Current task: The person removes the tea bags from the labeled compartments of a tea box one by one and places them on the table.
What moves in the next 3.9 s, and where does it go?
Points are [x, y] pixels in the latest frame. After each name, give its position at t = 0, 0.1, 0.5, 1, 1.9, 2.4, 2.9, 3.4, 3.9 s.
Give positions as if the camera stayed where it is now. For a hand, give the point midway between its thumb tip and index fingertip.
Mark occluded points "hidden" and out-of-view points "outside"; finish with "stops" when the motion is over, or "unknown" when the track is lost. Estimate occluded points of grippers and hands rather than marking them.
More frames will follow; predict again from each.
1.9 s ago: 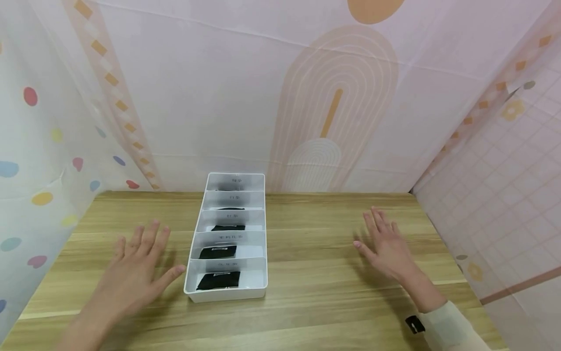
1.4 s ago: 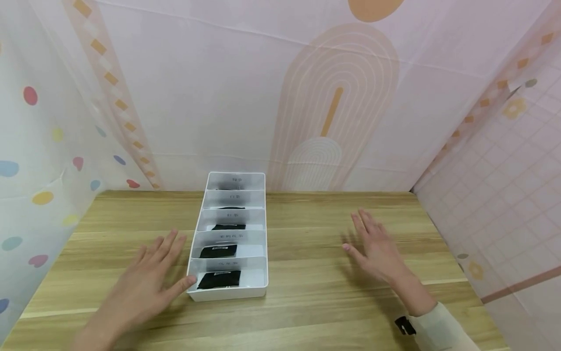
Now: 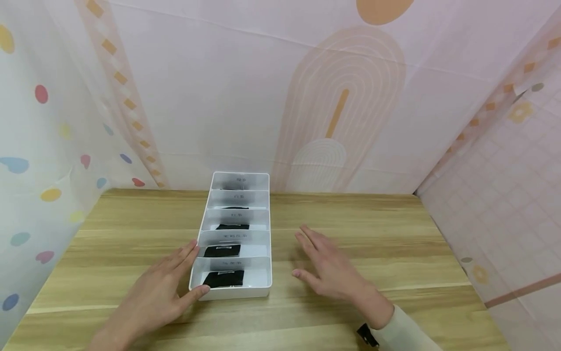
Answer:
right hand: [282, 249] [277, 251] [259, 259] [237, 269] [220, 286] [221, 288] [222, 288] [222, 287] [227, 271]

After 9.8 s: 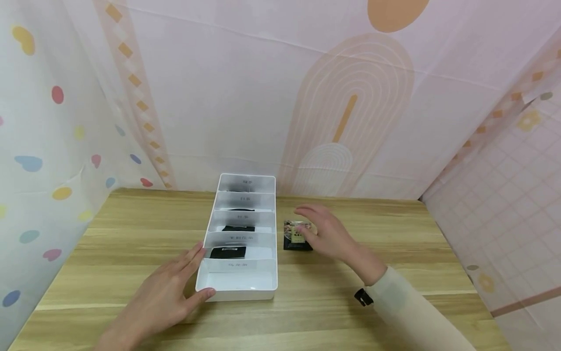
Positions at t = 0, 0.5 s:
right hand: [281, 219] [259, 230]

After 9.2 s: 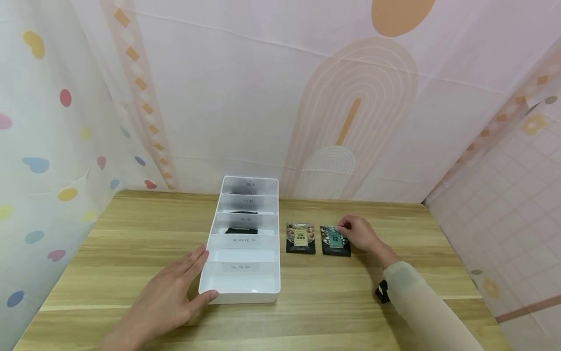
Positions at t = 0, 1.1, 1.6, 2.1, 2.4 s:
right hand: [324, 228] [327, 219] [318, 213] [304, 213] [292, 213]

